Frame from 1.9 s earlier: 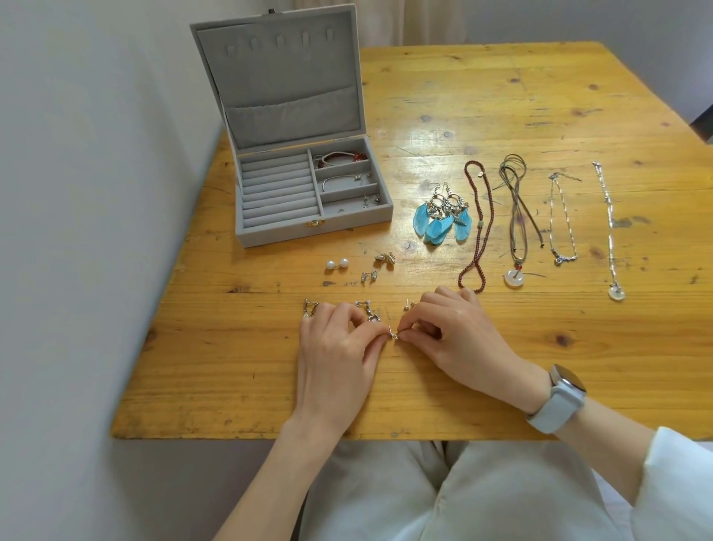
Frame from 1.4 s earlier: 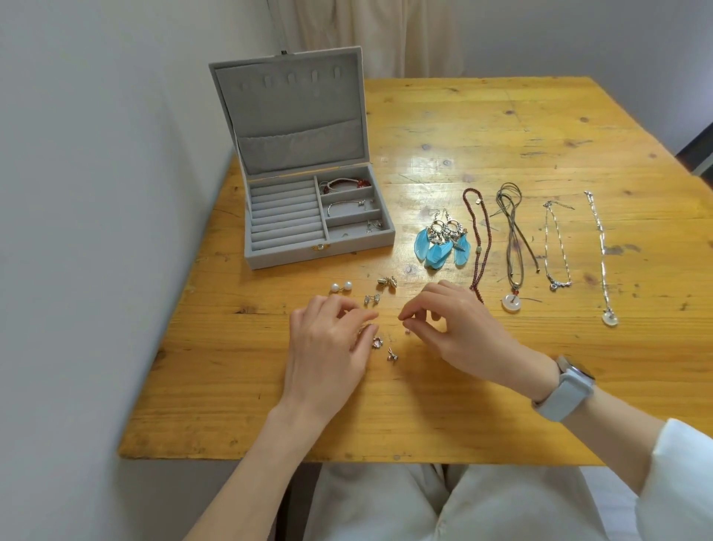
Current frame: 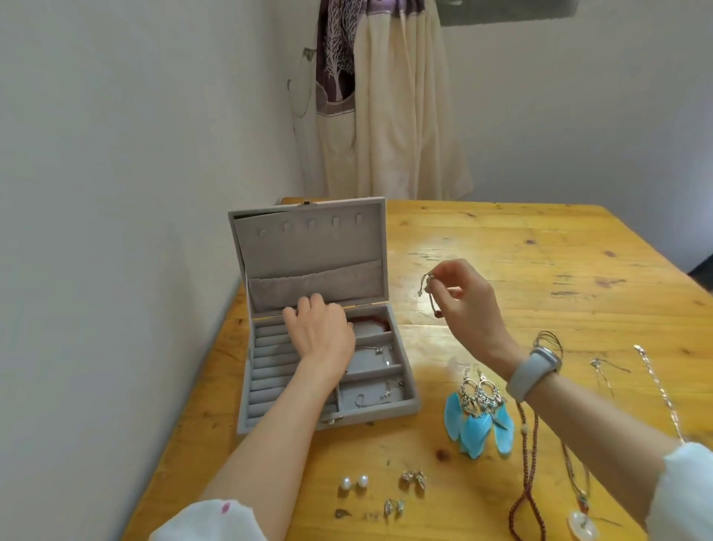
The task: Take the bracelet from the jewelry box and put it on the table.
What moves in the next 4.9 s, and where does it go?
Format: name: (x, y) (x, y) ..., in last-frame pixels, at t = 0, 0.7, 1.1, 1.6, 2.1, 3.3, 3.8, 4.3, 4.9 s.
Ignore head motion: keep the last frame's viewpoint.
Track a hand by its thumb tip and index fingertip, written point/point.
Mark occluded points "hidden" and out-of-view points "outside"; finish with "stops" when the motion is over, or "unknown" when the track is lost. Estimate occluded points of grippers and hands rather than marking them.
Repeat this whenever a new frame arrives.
pale cord bracelet with red beads: (430, 294) (533, 452) outside outside stops
red bead bracelet: (369, 325) (397, 358) outside outside outside hidden hidden hidden outside
thin silver bangle: (370, 356) (370, 356) (370, 356) (370, 356) (370, 356) (370, 356) (359, 361) (361, 359) (445, 396)
left hand: (347, 311)/(333, 310) (380, 339)/(385, 359) outside outside outside (352, 370)/(333, 337) (336, 368)/(322, 337) (339, 370)/(321, 338) (352, 358)/(352, 333)
right hand: (429, 281)/(429, 277) (524, 416)/(522, 416) outside outside outside (422, 357)/(409, 346) (379, 335)/(374, 337) (380, 335)/(378, 338) (443, 364)/(434, 358)

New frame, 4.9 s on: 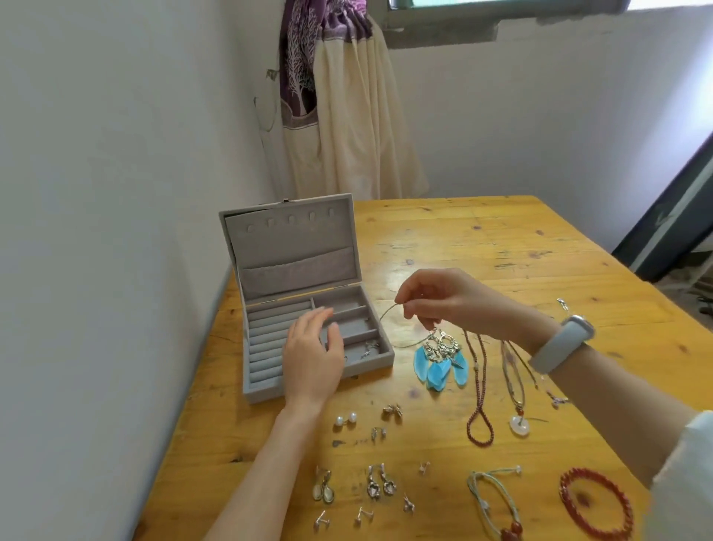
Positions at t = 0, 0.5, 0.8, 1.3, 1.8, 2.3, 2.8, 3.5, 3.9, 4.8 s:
thin silver bangle: (405, 325) (635, 436) (661, 490) hidden hidden hidden hidden hidden (653, 505) (653, 505)
thin silver bracelet with clasp: (363, 351) (363, 351) (363, 351) (363, 351) (363, 351) (358, 353) (349, 356) (391, 330) (502, 346) outside
left hand: (335, 320)/(333, 302) (613, 422)/(609, 402) (645, 455)/(643, 437) (440, 354)/(440, 342) (326, 345)/(310, 320) (326, 344)/(309, 321) (327, 344)/(310, 322) (343, 312)/(367, 306) (472, 342)/(478, 345) (712, 432)/(709, 414)
right hand: (405, 309)/(397, 305) (635, 411)/(633, 410) (671, 454)/(659, 449) (497, 356)/(484, 348) (371, 332)/(361, 336) (371, 325)/(361, 331) (355, 338)/(357, 343) (369, 299)/(369, 305) (490, 318)/(491, 326) outside

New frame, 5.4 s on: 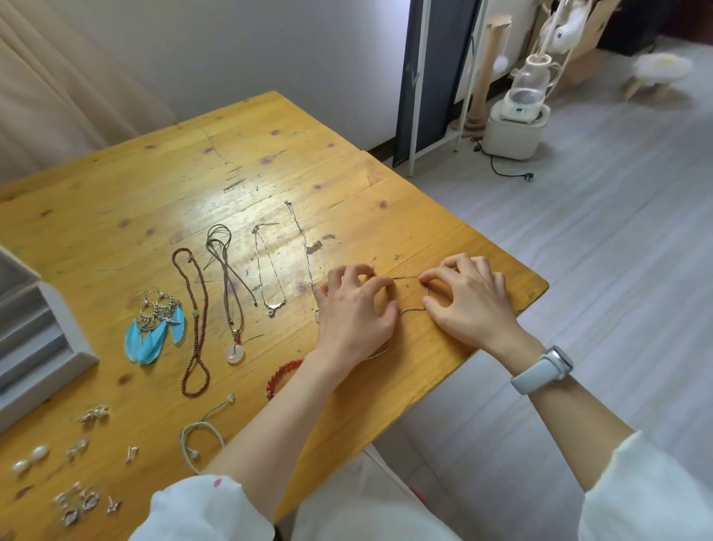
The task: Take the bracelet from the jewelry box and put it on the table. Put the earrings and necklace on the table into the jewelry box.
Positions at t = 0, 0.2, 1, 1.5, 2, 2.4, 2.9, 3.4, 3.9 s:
blue feather earring: (168, 321) (168, 321) (168, 321) (170, 320) (168, 315) (142, 288) (52, 217) outside outside
blue feather earring: (143, 332) (143, 332) (143, 332) (143, 332) (147, 324) (145, 326) outside hidden hidden
left hand: (395, 295)/(391, 276) (393, 296)/(393, 275) (96, 294)/(103, 281) (51, 324)/(55, 315) (143, 282)/(145, 283) (153, 276)/(160, 265) outside outside outside
right hand: (420, 290)/(417, 272) (420, 288)/(417, 275) (167, 275)/(165, 275) (155, 281)/(157, 286) (160, 281)/(163, 276) (146, 241)/(145, 242) (49, 167)/(48, 169) outside outside

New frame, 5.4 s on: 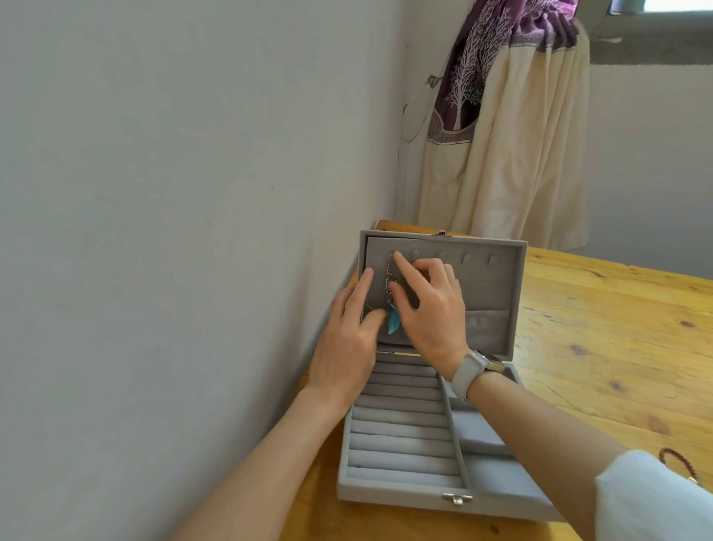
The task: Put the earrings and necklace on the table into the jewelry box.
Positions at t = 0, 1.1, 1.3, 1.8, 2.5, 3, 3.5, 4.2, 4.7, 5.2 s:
blue feather earring: hidden hidden hidden (374, 348) (424, 346) (433, 347) (476, 302) (458, 289) (408, 295) (399, 290)
left hand: (377, 330)/(378, 319) (377, 332)/(382, 326) (379, 309)/(389, 307) (365, 302)/(369, 287) (414, 303)/(425, 298) (426, 301)/(437, 296) (400, 330)/(404, 305) (388, 349)/(392, 317) (390, 327)/(390, 316) (368, 328)/(372, 299)
right hand: (394, 278)/(398, 254) (436, 324)/(419, 310) (434, 323)/(411, 306) (441, 312)/(426, 306) (428, 321)/(419, 315) (434, 309)/(432, 307) (479, 257)/(479, 262) (468, 245)/(464, 248) (412, 251)/(401, 255) (410, 254)/(404, 253)

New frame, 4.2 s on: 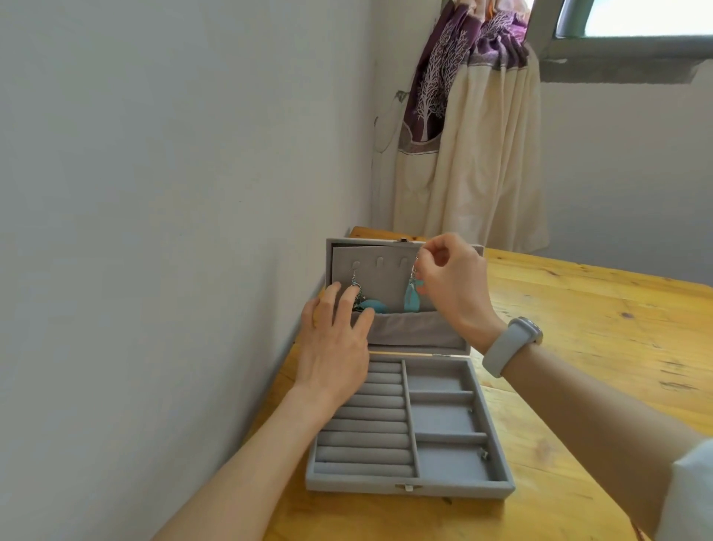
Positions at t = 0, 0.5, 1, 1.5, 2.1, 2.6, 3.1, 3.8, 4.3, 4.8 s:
blue feather earring: (412, 288) (370, 295) (364, 291) (359, 291) (361, 299) stops
dark red bead necklace: (611, 441) (611, 441) (611, 441) (611, 441) (611, 441) (611, 441) (611, 441) (611, 441) outside (700, 424)
left hand: (356, 346)/(359, 316) (357, 325)/(357, 315) (337, 328)/(340, 300) (339, 341)/(337, 291) (332, 349)/(343, 314) (340, 326)/(339, 318) (337, 323)/(337, 318) (484, 425)/(487, 389) (594, 494)/(566, 442) outside/(704, 461)
right hand: (422, 249)/(418, 252) (373, 255)/(364, 259) (372, 258)/(367, 257) (359, 286)/(365, 265) (368, 316)/(370, 306) (374, 302)/(377, 309) (390, 323)/(389, 326) (557, 411)/(537, 394) (615, 429)/(604, 428) outside

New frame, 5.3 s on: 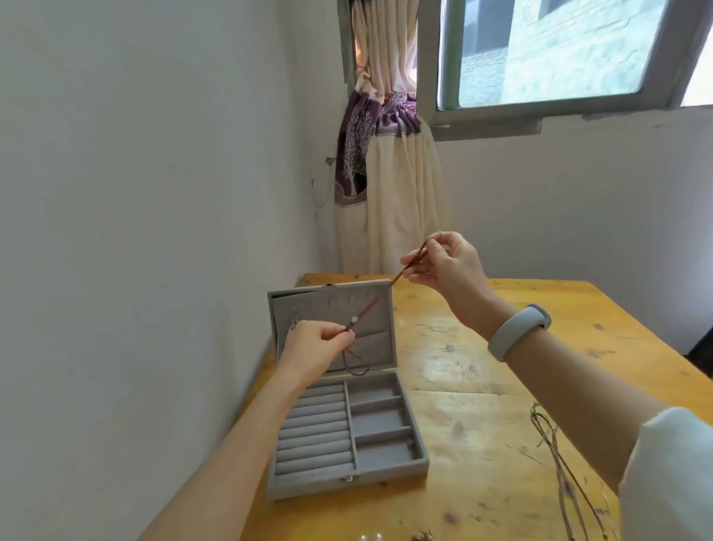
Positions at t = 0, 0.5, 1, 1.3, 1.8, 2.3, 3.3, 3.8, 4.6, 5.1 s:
dark red bead necklace: (377, 301) (355, 296) (335, 316) (328, 327) (324, 331) (322, 328) (313, 319) stops
brown cord necklace with white pendant: (563, 474) (563, 474) (563, 474) (563, 474) (563, 474) (563, 474) (563, 474) (576, 500) (535, 331) (358, 272)
left hand: (355, 329)/(358, 331) (334, 311)/(335, 302) (324, 364)/(322, 357) (321, 358)/(322, 357) (320, 358)/(323, 360) (319, 367)/(321, 355) (493, 422)/(485, 383) (517, 452)/(498, 414) (497, 353)/(508, 354) (352, 311)/(353, 306)
right hand: (430, 239)/(424, 240) (382, 244)/(375, 247) (340, 266)/(335, 271) (316, 297)/(315, 298) (310, 293)/(313, 296) (337, 338)/(327, 330) (552, 398)/(536, 387) (538, 415)/(538, 414) (488, 271)/(491, 277) (382, 234)/(380, 238)

